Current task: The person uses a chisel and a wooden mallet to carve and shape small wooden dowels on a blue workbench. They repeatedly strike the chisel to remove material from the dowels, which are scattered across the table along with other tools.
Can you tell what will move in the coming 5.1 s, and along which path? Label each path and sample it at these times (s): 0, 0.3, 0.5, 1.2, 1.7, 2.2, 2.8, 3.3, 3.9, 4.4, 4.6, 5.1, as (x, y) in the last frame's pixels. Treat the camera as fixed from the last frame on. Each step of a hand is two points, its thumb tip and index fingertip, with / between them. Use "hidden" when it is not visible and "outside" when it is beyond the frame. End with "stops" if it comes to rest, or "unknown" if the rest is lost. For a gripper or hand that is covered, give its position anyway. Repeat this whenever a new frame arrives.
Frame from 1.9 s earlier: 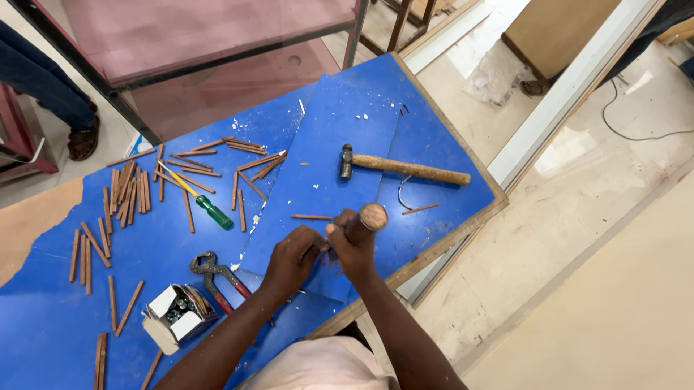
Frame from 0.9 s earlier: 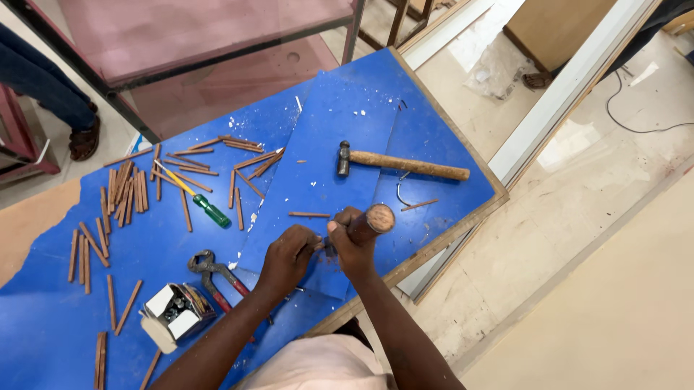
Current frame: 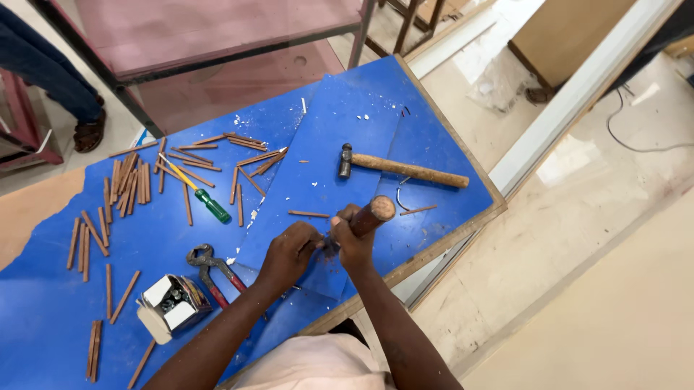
wooden-handled chisel: (357, 225) (367, 233) (387, 238) (377, 242) (348, 238) (344, 231) (346, 233) (340, 230) (335, 233) (350, 233) (343, 233) (344, 233)
small brown wooden dowel: hidden (302, 234) (301, 239) (299, 249) (293, 251) (295, 247) hidden hidden hidden hidden hidden hidden
left hand: (315, 243)/(315, 237) (312, 236)/(308, 230) (298, 235)/(293, 234) (295, 247)/(292, 242) (296, 247)/(293, 238) (297, 244)/(296, 240) (300, 243)/(297, 239) (299, 245)/(294, 241) (301, 246)/(295, 242) (299, 246)/(299, 236) stops
right hand: (333, 218)/(344, 225) (344, 225)/(350, 230) (365, 229)/(370, 232) (354, 233)/(363, 230) (330, 220)/(336, 227) (323, 212)/(332, 224) (323, 217)/(332, 227) (317, 217)/(327, 226) (316, 224)/(325, 229) (327, 222)/(335, 230) (321, 221)/(330, 228) (321, 222)/(331, 231)

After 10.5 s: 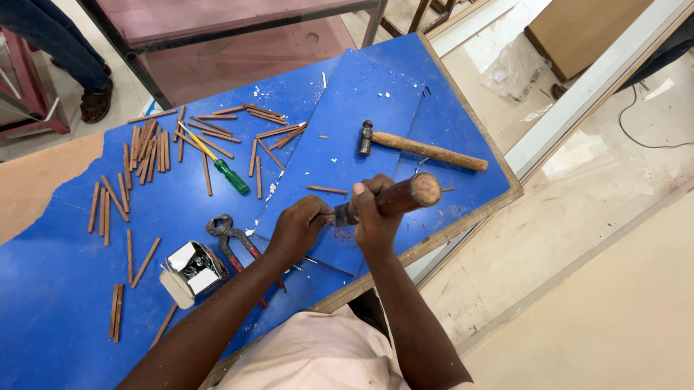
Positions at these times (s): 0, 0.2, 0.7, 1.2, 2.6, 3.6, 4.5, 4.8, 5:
wooden-handled chisel: (383, 202) (382, 202) (376, 203) (372, 205) (378, 207) (389, 216) (384, 254) stops
small brown wooden dowel: (326, 217) (328, 219) (329, 218) (329, 219) (328, 216) (306, 211) (326, 189) (333, 179) (342, 168)
left hand: (332, 218)/(326, 214) (332, 219)/(327, 215) (333, 218)/(327, 214) (331, 221)/(326, 216) (332, 214)/(323, 210) (287, 205)/(290, 202) (315, 192)/(318, 170) (320, 177)/(324, 174) (329, 167)/(332, 164)
right hand: (358, 188)/(369, 201) (355, 190)/(366, 202) (352, 192)/(363, 202) (350, 197)/(362, 208) (356, 192)/(364, 203) (372, 202)/(377, 212) (371, 237)/(364, 237) (367, 241)/(363, 241) (365, 240)/(362, 240)

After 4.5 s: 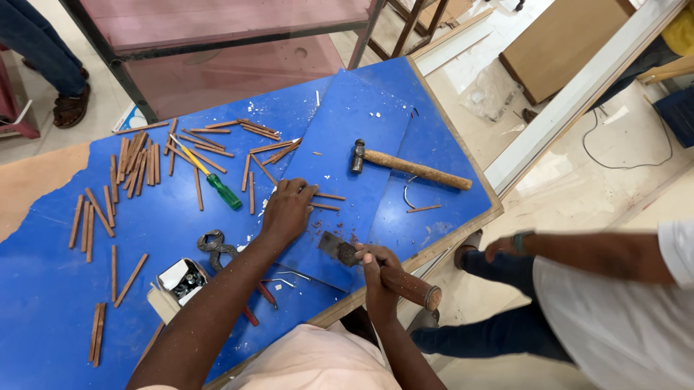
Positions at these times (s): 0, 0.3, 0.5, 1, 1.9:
wooden-handled chisel: (381, 272) (377, 273) (377, 272) (384, 269) (321, 249)
small brown wooden dowel: (322, 206) (329, 196) (337, 186) stops
left hand: (310, 209)/(315, 187) (316, 194)/(320, 191) (325, 183)/(328, 181) (285, 235)/(285, 219) (118, 292)/(101, 288)
right hand: (368, 256)/(362, 255) (364, 260)/(361, 259) (362, 258)/(360, 258) (368, 250)/(360, 252) (291, 243)/(296, 249)

